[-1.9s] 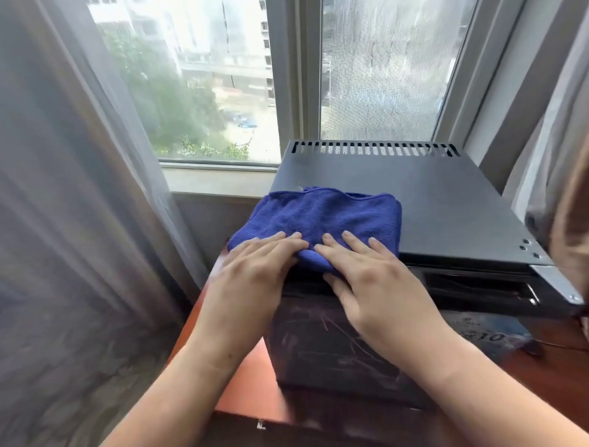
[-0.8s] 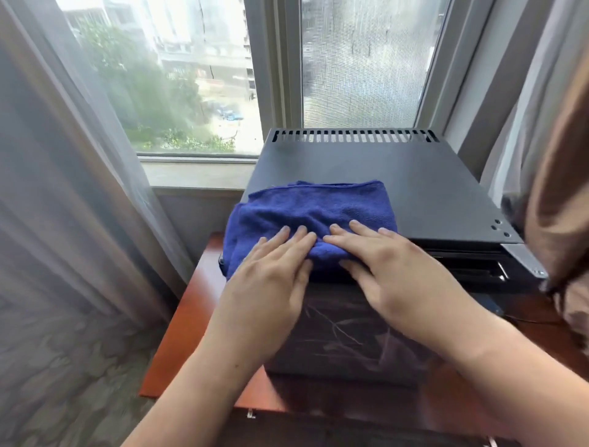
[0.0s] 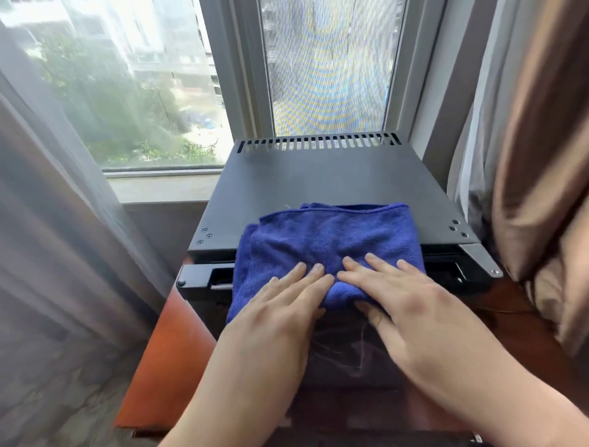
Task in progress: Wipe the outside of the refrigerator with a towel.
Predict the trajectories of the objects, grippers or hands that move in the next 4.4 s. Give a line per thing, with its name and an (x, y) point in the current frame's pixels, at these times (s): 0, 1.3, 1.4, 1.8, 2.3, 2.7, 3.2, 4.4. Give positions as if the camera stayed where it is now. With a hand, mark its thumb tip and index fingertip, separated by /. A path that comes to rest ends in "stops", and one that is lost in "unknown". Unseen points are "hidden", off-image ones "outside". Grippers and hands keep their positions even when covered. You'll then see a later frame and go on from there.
blue towel: (327, 253) (383, 271) (374, 274) (384, 287) (419, 300) (424, 299) (424, 308) (395, 307)
left hand: (310, 310)/(327, 277) (400, 284)/(367, 210) (404, 292)/(369, 223) (388, 315)/(383, 262) (401, 319)/(414, 292) (404, 301)/(411, 279) (399, 255)/(400, 245) (341, 289)/(341, 270)
right hand: (359, 300)/(337, 273) (412, 276)/(411, 231) (395, 265)/(404, 216) (425, 306)/(421, 259) (481, 324)/(499, 327) (494, 307)/(487, 308) (421, 255)/(414, 230) (367, 278)/(358, 229)

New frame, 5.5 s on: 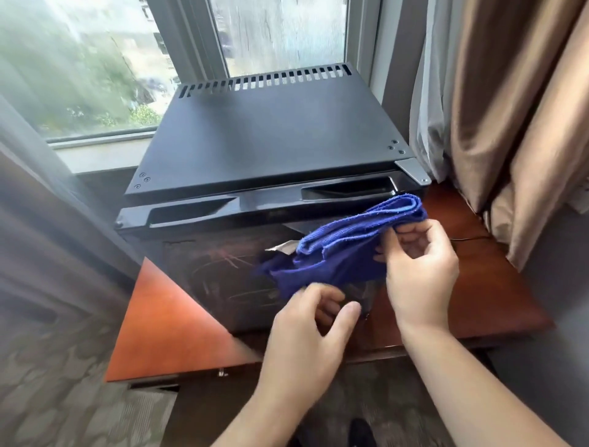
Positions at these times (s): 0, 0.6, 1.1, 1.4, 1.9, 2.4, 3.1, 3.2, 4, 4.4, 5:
blue towel: (341, 247) (349, 244) (349, 241) (274, 249) (177, 260) (283, 253) (279, 267) (250, 272) (231, 304) (253, 322) (244, 299)
left hand: (348, 300)/(342, 305) (315, 242)/(333, 243) (314, 232)/(330, 229) (240, 240)/(256, 238) (150, 253)/(166, 253) (264, 241)/(281, 264) (248, 260)/(261, 282) (222, 264)/(237, 282) (217, 297)/(224, 320) (247, 324)/(252, 336) (231, 296)/(229, 321)
right hand: (387, 229)/(397, 233) (398, 206)/(392, 239) (403, 210)/(390, 232) (324, 216)/(312, 231) (215, 235)/(214, 250) (334, 229)/(327, 249) (321, 246)/(314, 267) (295, 251)/(289, 271) (260, 291)/(265, 312) (280, 314)/(280, 325) (279, 286)/(281, 310)

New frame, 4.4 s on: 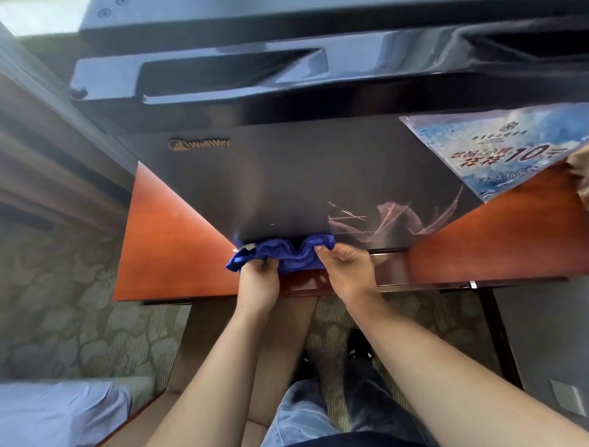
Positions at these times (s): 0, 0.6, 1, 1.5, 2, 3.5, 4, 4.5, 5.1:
blue towel: (283, 253) (287, 233) (306, 204) (324, 243) (330, 247) (382, 248) (459, 206) (479, 194) (397, 248)
left hand: (276, 255)/(282, 269) (267, 227)/(267, 259) (275, 203)/(269, 252) (317, 244)/(310, 270) (326, 246)/(322, 272) (385, 245)/(375, 270) (456, 204)/(444, 249) (471, 196)/(456, 245) (394, 249)/(395, 271)
right hand: (316, 247)/(316, 258) (338, 218)/(340, 251) (378, 187)/(392, 239) (364, 231)/(356, 246) (363, 242)/(364, 236) (418, 242)/(412, 238) (516, 193)/(502, 191) (540, 182)/(533, 184) (428, 240)/(425, 235)

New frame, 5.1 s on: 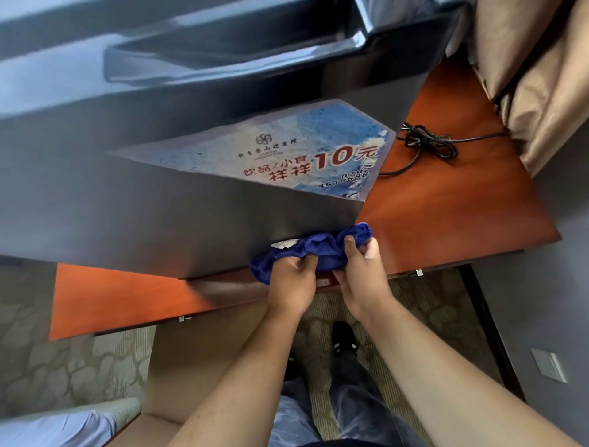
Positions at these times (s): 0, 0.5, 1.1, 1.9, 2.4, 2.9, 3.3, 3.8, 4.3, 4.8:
blue towel: (313, 252) (314, 240) (318, 232) (278, 262) (190, 280) (211, 271) (306, 241) (230, 249) (9, 267) outside
left hand: (311, 252)/(309, 277) (310, 237)/(300, 274) (326, 228)/(325, 262) (267, 266)/(261, 288) (172, 282)/(175, 301) (194, 270)/(198, 297) (292, 239)/(278, 277) (199, 247)/(188, 292) outside/(6, 314) outside
right hand: (346, 238)/(343, 233) (354, 222)/(349, 218) (370, 209)/(360, 205) (307, 254)/(306, 247) (213, 271)/(212, 266) (245, 262)/(246, 253) (354, 227)/(349, 213) (269, 232)/(269, 220) (60, 235)/(43, 245) outside

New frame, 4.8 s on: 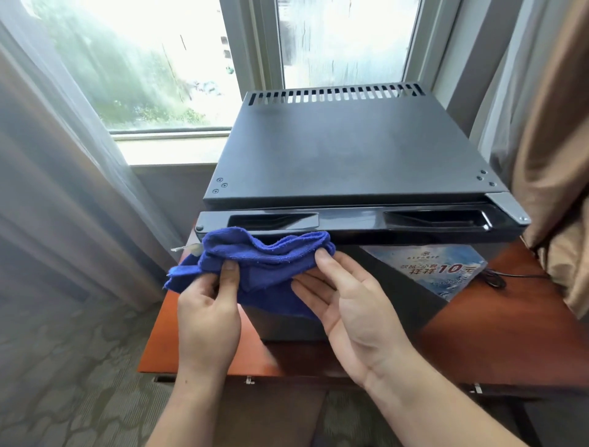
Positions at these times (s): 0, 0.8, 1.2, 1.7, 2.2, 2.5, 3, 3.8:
blue towel: (258, 267) (437, 272) (430, 267) (386, 253) (457, 234) (457, 229) (438, 254) (411, 252)
left hand: (233, 258)/(246, 280) (421, 262)/(410, 304) (399, 262)/(405, 289) (348, 254)/(365, 273) (433, 229)/(451, 248) (447, 228)/(453, 204) (444, 285)/(436, 279) (361, 252)/(382, 270)
right hand: (317, 255)/(308, 252) (514, 262)/(511, 258) (485, 256)/(473, 245) (436, 239)/(427, 237) (505, 237)/(514, 192) (496, 219)/(496, 173) (500, 267)/(502, 246) (464, 232)/(464, 227)

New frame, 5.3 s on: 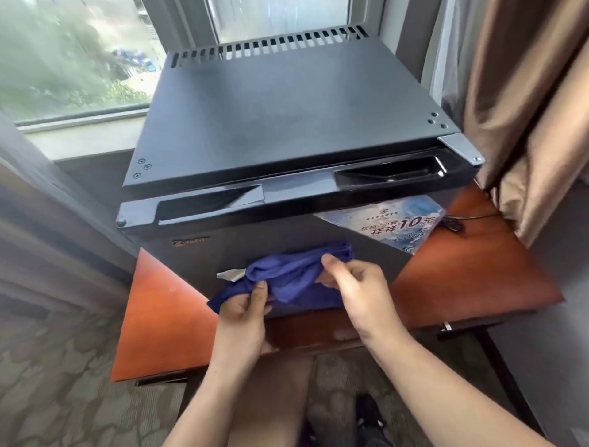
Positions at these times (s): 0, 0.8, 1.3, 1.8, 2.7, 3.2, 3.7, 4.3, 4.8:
blue towel: (290, 278) (378, 234) (370, 274) (359, 303) (301, 318) (251, 324) (333, 301) (399, 263) (470, 190)
left hand: (262, 276)/(278, 295) (341, 233)/(361, 249) (351, 276)/(351, 291) (348, 308)/(347, 317) (270, 329)/(282, 328) (228, 328)/(235, 332) (315, 303)/(318, 319) (365, 266)/(372, 272) (437, 202)/(457, 214)
right hand: (318, 258)/(317, 282) (433, 209)/(429, 253) (403, 263)/(404, 286) (383, 294)/(375, 288) (321, 309)/(314, 305) (280, 319)/(276, 313) (369, 295)/(364, 286) (446, 240)/(432, 242) (522, 184)/(497, 167)

